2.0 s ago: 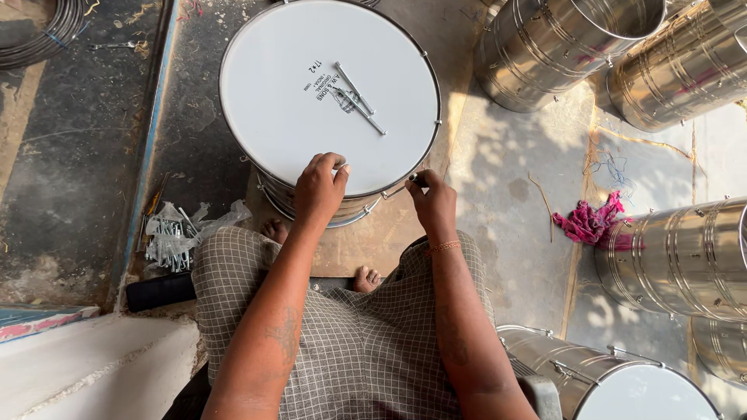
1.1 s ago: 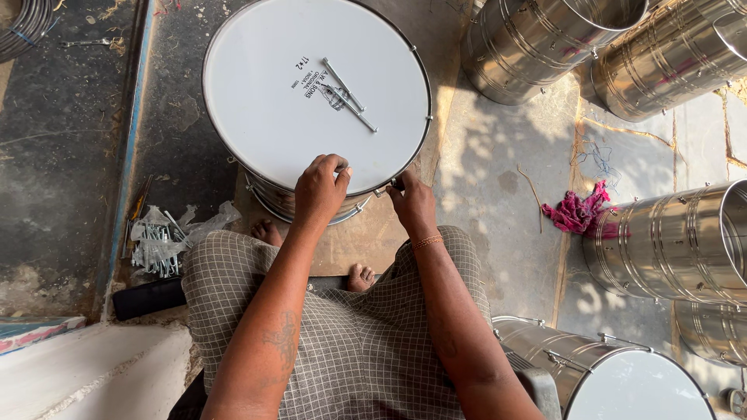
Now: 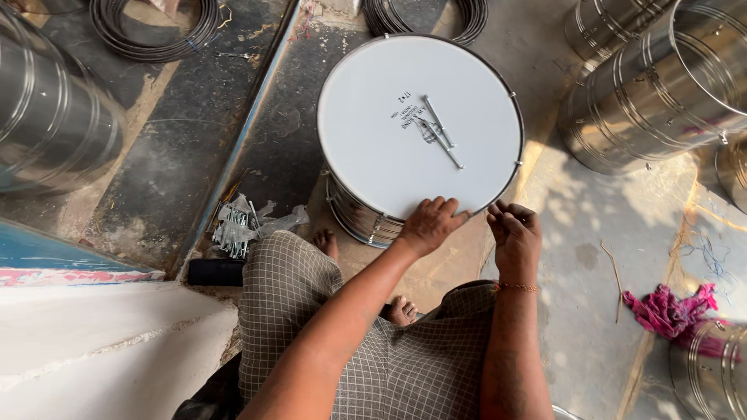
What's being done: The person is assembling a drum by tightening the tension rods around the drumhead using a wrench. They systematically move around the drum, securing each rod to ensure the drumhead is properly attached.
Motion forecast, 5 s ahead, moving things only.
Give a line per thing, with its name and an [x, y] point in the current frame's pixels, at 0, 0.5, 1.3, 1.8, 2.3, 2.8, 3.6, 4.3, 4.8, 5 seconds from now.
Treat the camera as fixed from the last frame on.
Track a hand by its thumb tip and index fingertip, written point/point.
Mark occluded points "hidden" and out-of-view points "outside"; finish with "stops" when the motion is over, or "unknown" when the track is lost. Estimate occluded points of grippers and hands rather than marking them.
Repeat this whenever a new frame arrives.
steel drum with white head: [419, 133] [419, 133] [422, 151] [414, 120] stops
hooked metal tension rod: [495, 209] [520, 214] [499, 216] [524, 209] [492, 230] hidden hidden hidden hidden hidden
left hand: [450, 214]/[467, 210] [471, 224]/[484, 208] [338, 165]/[321, 158] [250, 58]/[236, 57] [519, 207]/[523, 190] [509, 206]/[503, 196] [506, 202]/[499, 195] [502, 197]/[494, 193] stops
right hand: [507, 214]/[511, 209] [530, 207]/[528, 208] [498, 211]/[504, 202] [514, 197]/[513, 207] [483, 232]/[485, 230] [459, 224]/[469, 216] [460, 219]/[471, 211] [459, 215]/[471, 204] [466, 215]/[493, 198] [499, 207]/[517, 193]

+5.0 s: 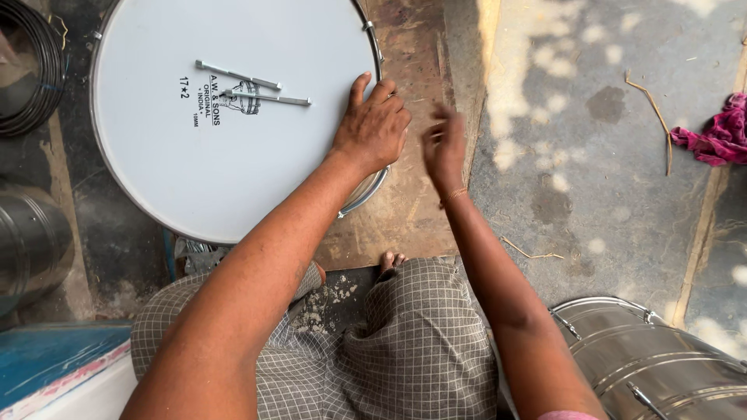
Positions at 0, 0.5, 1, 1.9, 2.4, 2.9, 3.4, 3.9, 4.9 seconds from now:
hooked metal tension rod: [267, 98] [267, 98] [267, 98] [267, 98] [267, 98] [267, 98] [267, 98] [278, 95] [290, 218]
left hand: [399, 131]/[393, 131] [397, 128]/[394, 130] [395, 126]/[394, 128] [390, 124]/[392, 118] [388, 129]/[390, 133] [388, 130]/[390, 126] [394, 122]/[391, 128] [268, 109]/[266, 93] [291, 240]/[280, 238]
right hand: [425, 130]/[437, 104] [379, 180]/[395, 157] [380, 165]/[387, 153] [386, 166]/[392, 161] [390, 162]/[396, 160] [396, 157]/[397, 155] [387, 157]/[386, 146] [418, 207]/[415, 186] [309, 269]/[333, 242]

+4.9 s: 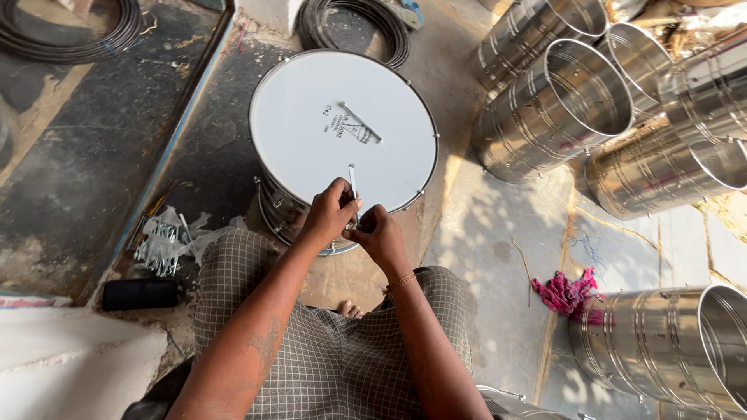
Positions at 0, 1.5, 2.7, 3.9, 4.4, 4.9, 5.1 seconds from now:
hooked metal tension rod: [354, 194] [353, 190] [353, 191] [380, 241] [429, 182] [434, 211] [413, 224]
left hand: [359, 202]/[349, 199] [366, 192]/[360, 188] [360, 191]/[355, 187] [257, 141]/[246, 142] [316, 208]/[316, 211] [385, 241]/[384, 248] [380, 202]/[369, 201]
right hand: [346, 233]/[366, 224] [353, 219]/[367, 214] [348, 220]/[360, 218] [383, 216]/[382, 230] [431, 160]/[433, 168] [443, 194]/[441, 198] [419, 212]/[426, 217]

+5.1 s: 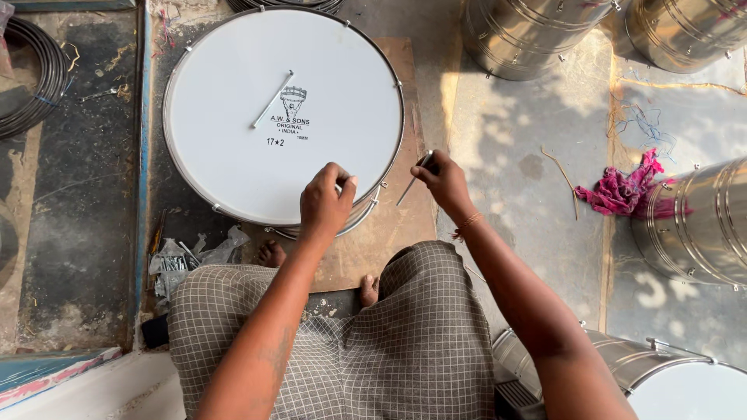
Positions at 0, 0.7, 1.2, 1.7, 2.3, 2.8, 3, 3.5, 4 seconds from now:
hooked metal tension rod: [414, 178] [385, 186] [414, 193] [404, 201] hidden hidden hidden hidden hidden
left hand: [356, 181]/[345, 183] [372, 199]/[358, 185] [382, 166]/[367, 168] [411, 177]/[403, 163] [414, 171]/[400, 174] [409, 172]/[397, 173] [410, 173]/[398, 173] [402, 169]/[388, 171] [399, 171]/[387, 169]
right hand: [413, 169]/[424, 171] [390, 182]/[399, 174] [404, 195]/[408, 188] [393, 203]/[397, 201] [380, 197]/[388, 192] [378, 195]/[387, 191] [375, 197]/[382, 195] [380, 192]/[384, 188] [379, 195]/[385, 187]

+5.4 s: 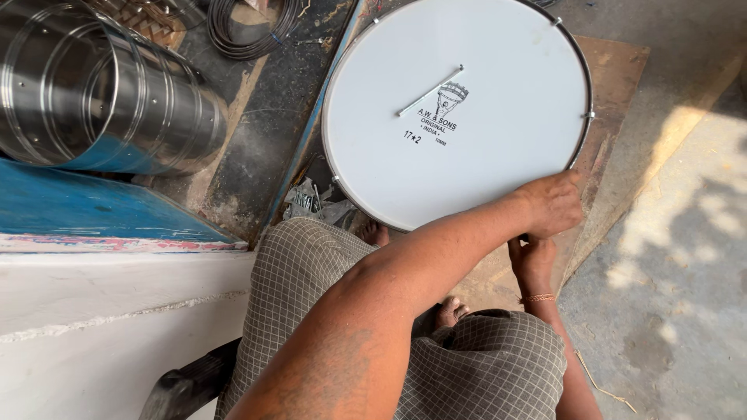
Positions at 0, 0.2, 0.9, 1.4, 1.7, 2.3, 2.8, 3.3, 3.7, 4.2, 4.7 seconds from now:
hooked metal tension rod: [430, 92] [430, 92] [430, 92] [430, 92] [430, 92] [430, 92] [430, 92] [514, 136] [490, 199] [532, 236] [531, 200]
left hand: [552, 217]/[534, 218] [555, 222]/[539, 221] [561, 222]/[544, 219] [568, 223]/[552, 223] [570, 221]/[555, 221] [562, 228]/[544, 226] [520, 119]/[533, 93] [512, 153]/[508, 159] [481, 211]/[467, 208] [293, 109]/[311, 110] [392, 74]/[396, 84]
right hand: [511, 232]/[518, 232] [511, 232]/[517, 235] [516, 229]/[529, 212] [523, 230]/[534, 216] [516, 232]/[529, 216] [518, 228]/[533, 210] [571, 314]/[575, 302] [555, 295]/[555, 278] [459, 235]/[461, 224] [493, 259]/[495, 241] [483, 225]/[488, 206]

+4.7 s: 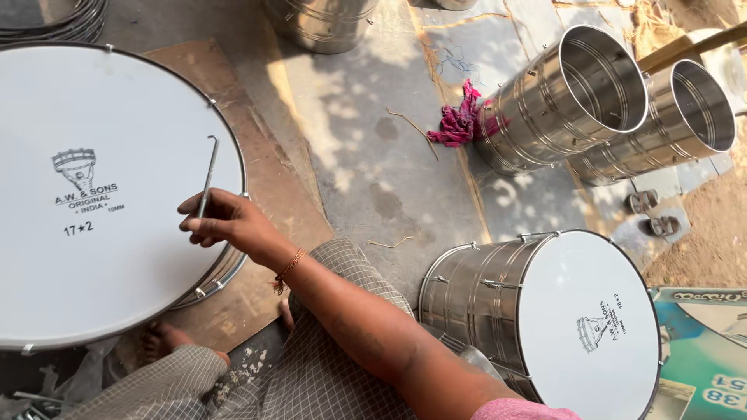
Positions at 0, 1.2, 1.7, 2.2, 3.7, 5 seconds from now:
hooked metal tension rod: [208, 181] [233, 167] [255, 159] [211, 181] [166, 254] [148, 256]
steel wrench: hidden [35, 230] [142, 299] [91, 205] [94, 220] [94, 220]
left hand: outside [45, 255]/[56, 249] [138, 307]/[133, 300] [108, 211]/[85, 206] [181, 243]/[171, 255] [169, 243]/[161, 255]
right hand: [190, 224]/[184, 210] [220, 192]/[219, 182] [230, 185]/[230, 174] [208, 224]/[205, 212] [195, 293]/[206, 269] [187, 291]/[195, 277]

